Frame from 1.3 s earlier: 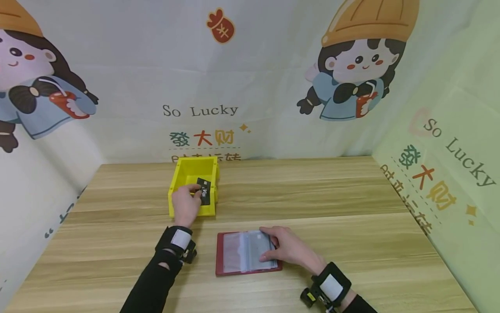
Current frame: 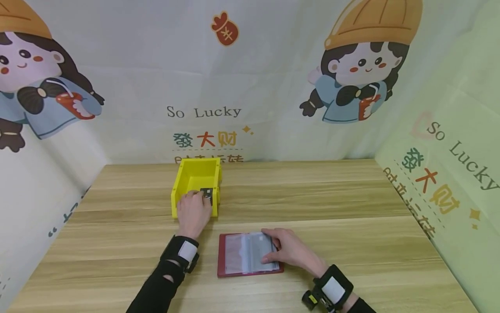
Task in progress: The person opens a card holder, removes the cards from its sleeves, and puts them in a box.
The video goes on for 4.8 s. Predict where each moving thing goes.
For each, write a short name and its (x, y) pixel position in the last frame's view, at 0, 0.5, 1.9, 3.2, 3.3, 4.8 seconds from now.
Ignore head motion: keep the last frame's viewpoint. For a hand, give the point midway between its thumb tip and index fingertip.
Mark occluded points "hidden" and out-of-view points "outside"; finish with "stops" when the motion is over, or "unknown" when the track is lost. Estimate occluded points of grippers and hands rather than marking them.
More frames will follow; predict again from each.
left hand: (203, 195) (233, 221) (240, 238) (239, 231) (237, 234) (245, 236)
right hand: (255, 238) (254, 238) (258, 238) (244, 246) (243, 249) (259, 239)

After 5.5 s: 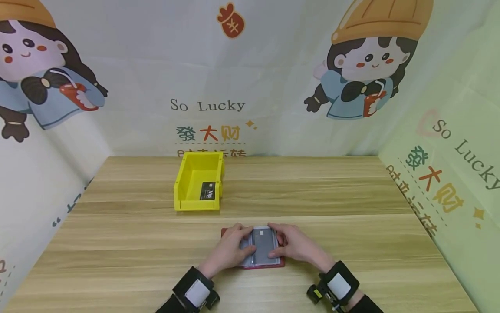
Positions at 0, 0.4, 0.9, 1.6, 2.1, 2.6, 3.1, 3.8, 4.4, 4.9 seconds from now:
plain black chip card: (264, 246) (264, 246) (263, 246) (260, 246) (259, 246) (256, 246) (251, 247) (236, 240) (225, 223) (214, 204)
left hand: (249, 232) (248, 231) (247, 229) (246, 228) (246, 229) (245, 228) (240, 226) (228, 221) (217, 210) (205, 196)

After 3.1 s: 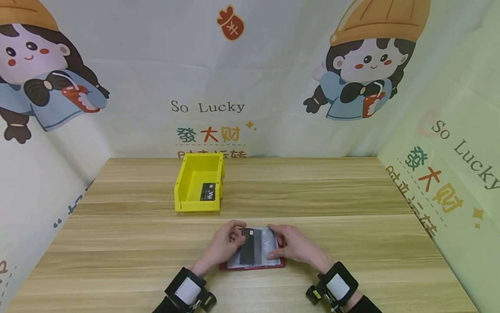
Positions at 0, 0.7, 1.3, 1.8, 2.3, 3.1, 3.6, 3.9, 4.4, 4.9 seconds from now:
plain black chip card: (251, 247) (236, 240) (225, 224) (214, 205) (209, 190) (207, 187) (208, 190) stops
left hand: (240, 226) (228, 222) (217, 211) (206, 197) (200, 185) (202, 182) (204, 187) (206, 192) (206, 195) (203, 185)

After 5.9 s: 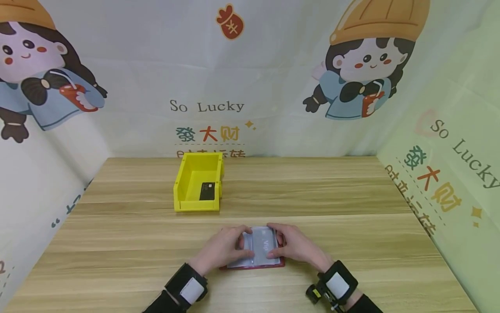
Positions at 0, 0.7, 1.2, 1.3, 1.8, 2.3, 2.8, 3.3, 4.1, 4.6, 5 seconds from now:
left hand: (247, 236) (245, 234) (240, 233) (238, 233) (238, 226) (237, 226) (234, 226) (246, 228) stops
right hand: (259, 234) (260, 233) (261, 235) (261, 236) (255, 235) (246, 243) (256, 234) (262, 233) stops

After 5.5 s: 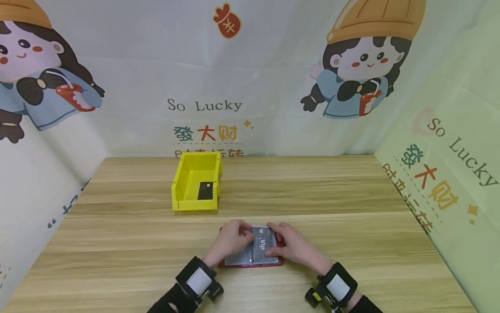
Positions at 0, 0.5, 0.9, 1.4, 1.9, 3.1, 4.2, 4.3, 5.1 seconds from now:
black VIP card: (263, 244) (264, 244) (263, 244) (260, 244) (254, 244) (237, 237) (208, 209) (205, 205) (200, 187)
left hand: (247, 227) (248, 226) (247, 227) (246, 228) (243, 229) (227, 222) (201, 196) (198, 194) (191, 180)

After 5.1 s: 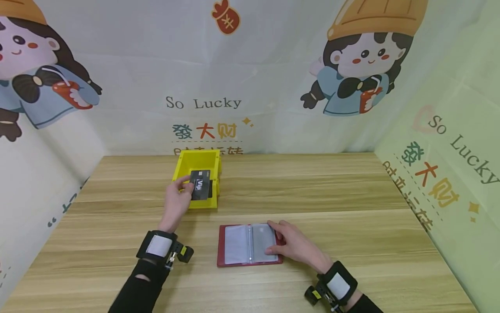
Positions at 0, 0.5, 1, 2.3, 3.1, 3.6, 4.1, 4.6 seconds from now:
left hand: (190, 179) (190, 175) (193, 175) (201, 192) (215, 193) (243, 231) (241, 235) (241, 236)

